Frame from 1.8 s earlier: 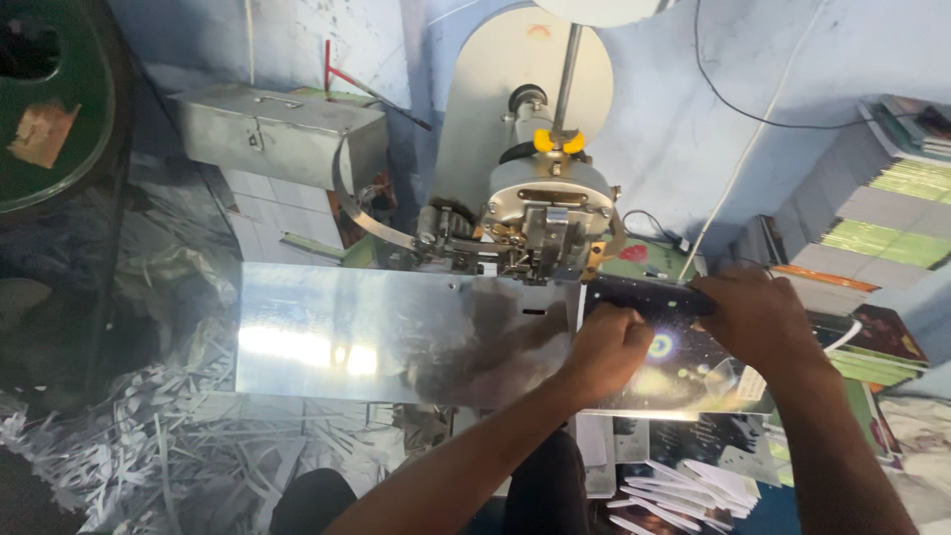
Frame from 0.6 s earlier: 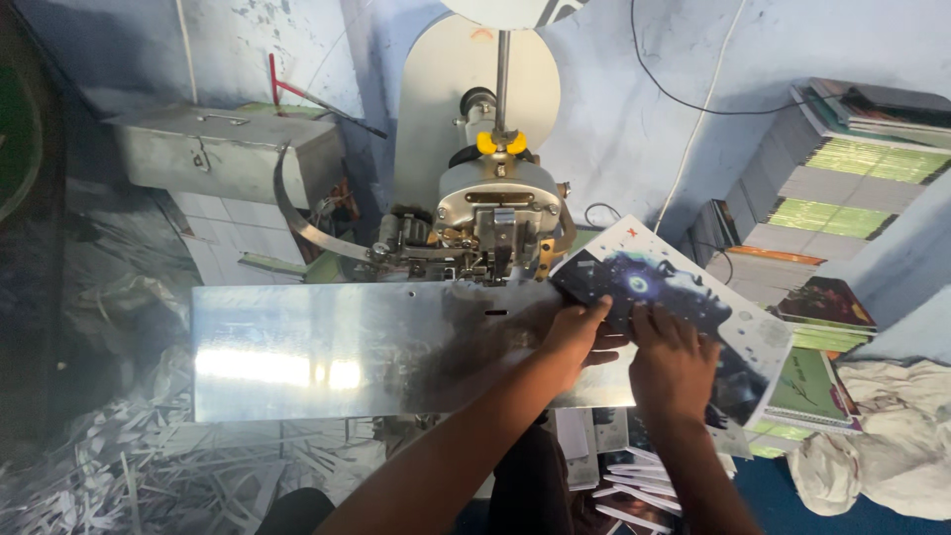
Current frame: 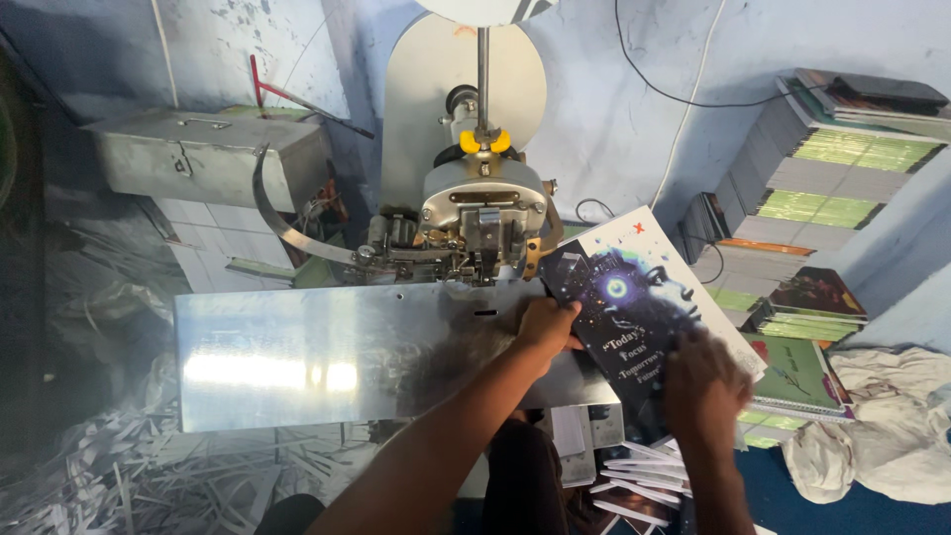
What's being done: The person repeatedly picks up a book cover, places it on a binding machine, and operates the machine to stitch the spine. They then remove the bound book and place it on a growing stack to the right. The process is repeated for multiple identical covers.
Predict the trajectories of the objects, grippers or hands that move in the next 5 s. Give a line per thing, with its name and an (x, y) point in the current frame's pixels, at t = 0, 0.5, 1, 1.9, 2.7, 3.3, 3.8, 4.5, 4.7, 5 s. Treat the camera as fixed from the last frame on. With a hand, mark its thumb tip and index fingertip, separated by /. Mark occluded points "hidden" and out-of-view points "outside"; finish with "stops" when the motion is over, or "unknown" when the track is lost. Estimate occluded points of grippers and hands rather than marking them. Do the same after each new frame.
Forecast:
dark blue notebook with face-art cover: (651, 318) (648, 329) (693, 330) (669, 389) (669, 389) hidden hidden hidden hidden hidden
left hand: (578, 305)/(582, 315) (575, 305)/(575, 316) (589, 315)/(580, 331) (572, 323)/(570, 324) (552, 314)/(563, 320) (578, 342)/(571, 323) (508, 340)/(506, 323) (369, 322)/(377, 325) (346, 327)/(351, 329) (302, 344)/(301, 334)
right hand: (673, 362)/(677, 343) (709, 402)/(693, 389) (722, 421)/(724, 416) (692, 452)/(722, 424) (800, 354)/(765, 362) (638, 294)/(660, 274) (540, 325)/(563, 283) (416, 330)/(419, 294) (392, 318)/(390, 288) (344, 309)/(337, 279)

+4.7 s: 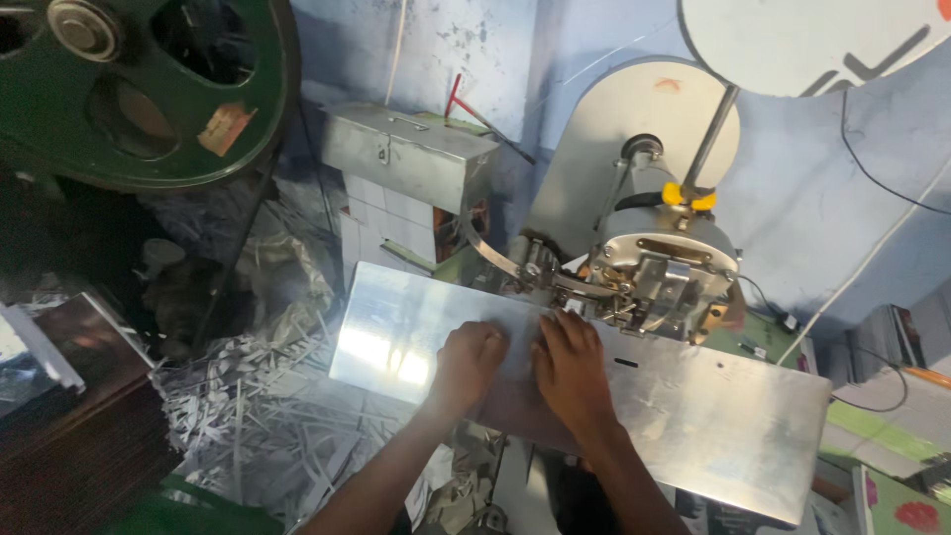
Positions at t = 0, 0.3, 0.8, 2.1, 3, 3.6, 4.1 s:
dark blue notebook with face-art cover: (24, 364) (24, 364) (24, 364) outside outside outside outside
left hand: (495, 342)/(497, 345) (455, 344)/(456, 334) (359, 340)/(350, 323) (33, 437)/outside (28, 461)/(20, 434) (81, 484)/(72, 447) (105, 454)/(82, 429)
right hand: (538, 347)/(545, 317) (495, 323)/(497, 293) (462, 311)/(475, 279) (457, 321)/(471, 286) (308, 342)/(332, 309) (153, 402)/(144, 405) (250, 397)/(243, 373)

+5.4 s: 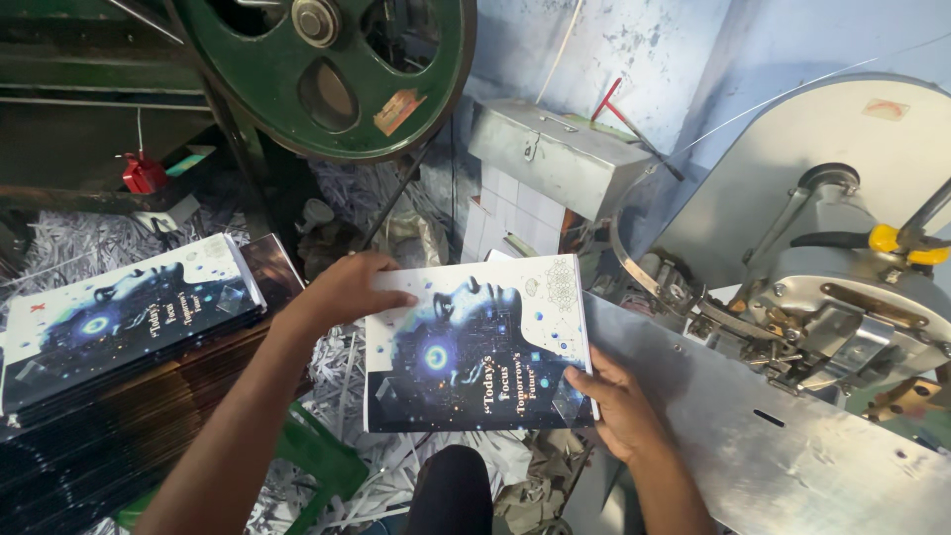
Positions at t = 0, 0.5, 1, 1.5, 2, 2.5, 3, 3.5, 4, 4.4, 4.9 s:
dark blue notebook with face-art cover: (478, 345) (489, 337) (487, 326) (467, 303) (445, 283) (475, 288) (523, 327) (538, 346) (549, 356) (568, 366) (608, 386)
left hand: (408, 304)/(395, 280) (416, 295)/(402, 262) (399, 316)/(397, 316) (383, 342)/(392, 322) (351, 314)/(361, 299) (380, 231)/(392, 246) (453, 250)/(456, 250) (486, 266)/(477, 267) (497, 274)/(486, 277) (515, 284)/(499, 289) (550, 299)/(531, 308)
right hand: (569, 372)/(560, 342) (578, 369)/(572, 341) (579, 364)/(574, 331) (576, 340)/(568, 314) (547, 357)/(541, 329) (561, 349)/(549, 335) (612, 332)/(602, 333) (623, 330)/(628, 367) (639, 352)/(647, 373) (665, 361)/(672, 385) (714, 383)/(719, 403)

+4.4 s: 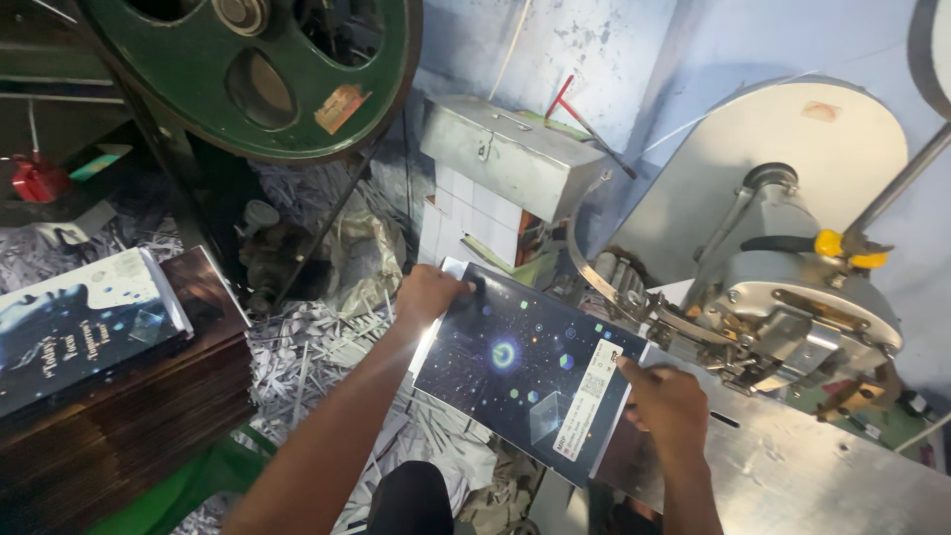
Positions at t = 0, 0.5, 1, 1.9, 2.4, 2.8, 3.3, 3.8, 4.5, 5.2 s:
dark blue notebook with face-art cover: (528, 372) (567, 390) (616, 415) (636, 421) (638, 419) (638, 422) (638, 422) (640, 425) (670, 438) (704, 460)
left hand: (470, 290)/(455, 294) (506, 303)/(488, 313) (550, 324)/(529, 330) (572, 334)/(549, 338) (571, 333)/(547, 342) (569, 334)/(548, 340) (572, 337)/(548, 343) (574, 334)/(556, 309) (590, 356)/(601, 328) (620, 374)/(632, 343)
right hand: (621, 362)/(630, 385) (669, 382)/(674, 400) (722, 410)/(733, 430) (750, 427)/(770, 383) (751, 427)/(771, 384) (751, 428)/(771, 388) (752, 430)/(771, 389) (750, 428)/(770, 387) (782, 440)/(809, 408) (824, 462)/(845, 422)

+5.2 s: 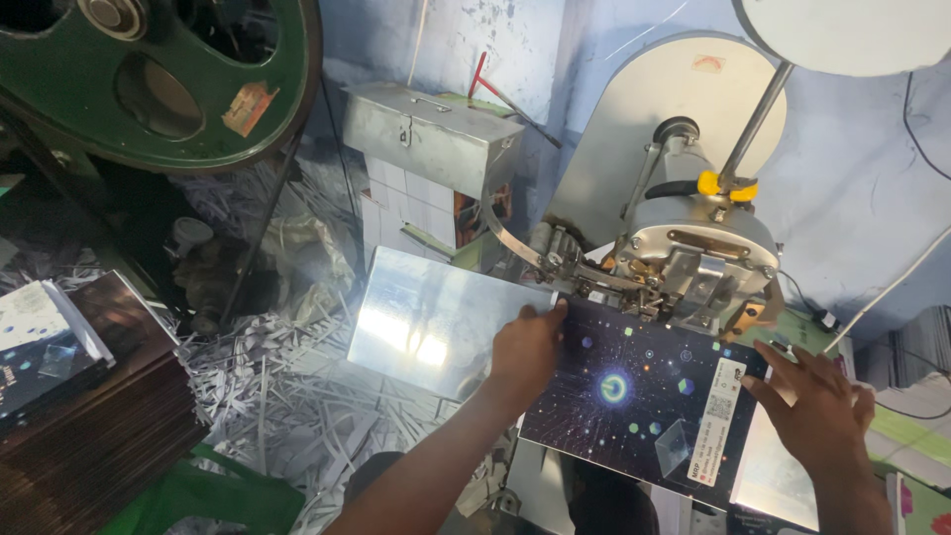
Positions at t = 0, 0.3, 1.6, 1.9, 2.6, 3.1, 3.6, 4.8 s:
dark blue notebook with face-art cover: (642, 401) (643, 402) (695, 419) (711, 426) (723, 426) (725, 432) (758, 439) (921, 463)
left hand: (556, 333)/(564, 303) (557, 335)/(565, 303) (602, 360)/(611, 317) (616, 367)/(624, 324) (624, 367)/(631, 326) (626, 375)/(635, 331) (652, 401)/(657, 360) (778, 439)/(777, 419)
right hand: (746, 385)/(761, 346) (747, 386)/(763, 346) (677, 360)/(692, 324) (692, 366)/(710, 330) (703, 367)/(720, 332) (718, 397)/(726, 342) (761, 408)/(777, 339) (914, 477)/(898, 416)

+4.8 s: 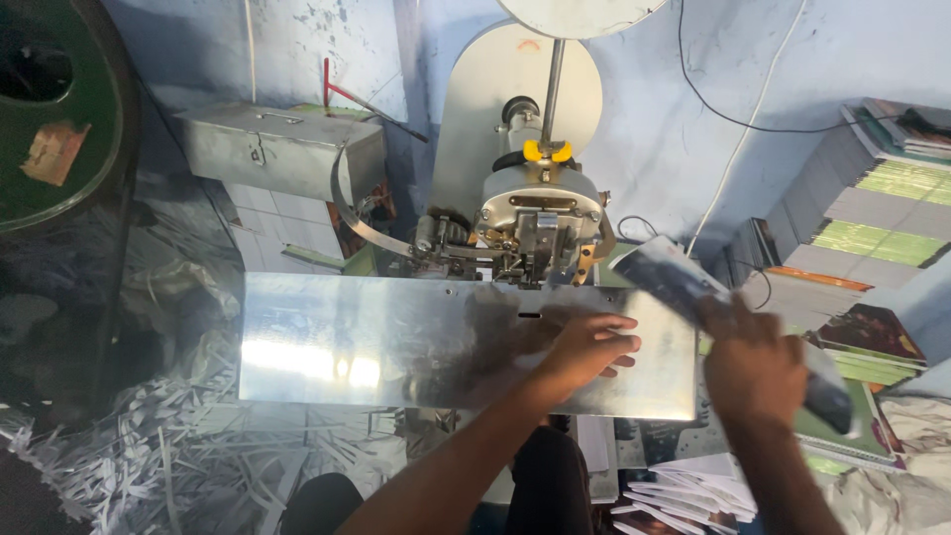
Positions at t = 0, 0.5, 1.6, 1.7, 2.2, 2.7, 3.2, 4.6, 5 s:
dark blue notebook with face-art cover: (731, 330) (694, 333) (700, 345) (705, 349) (826, 332) (721, 410) (746, 415) (684, 406) (684, 406)
left hand: (634, 344)/(635, 328) (615, 310)/(618, 321) (614, 309)/(614, 321) (618, 311)/(617, 322) (614, 303)/(618, 322) (607, 309)/(611, 320) (607, 314)/(610, 320) (432, 326)/(430, 306) (393, 320)/(387, 296)
right hand: (729, 342)/(711, 299) (659, 359)/(650, 317) (750, 429)/(736, 412) (747, 431)/(741, 415) (844, 420)/(847, 398) (734, 460)/(756, 455) (746, 448)/(778, 430) (508, 318)/(523, 285) (433, 309)/(434, 278)

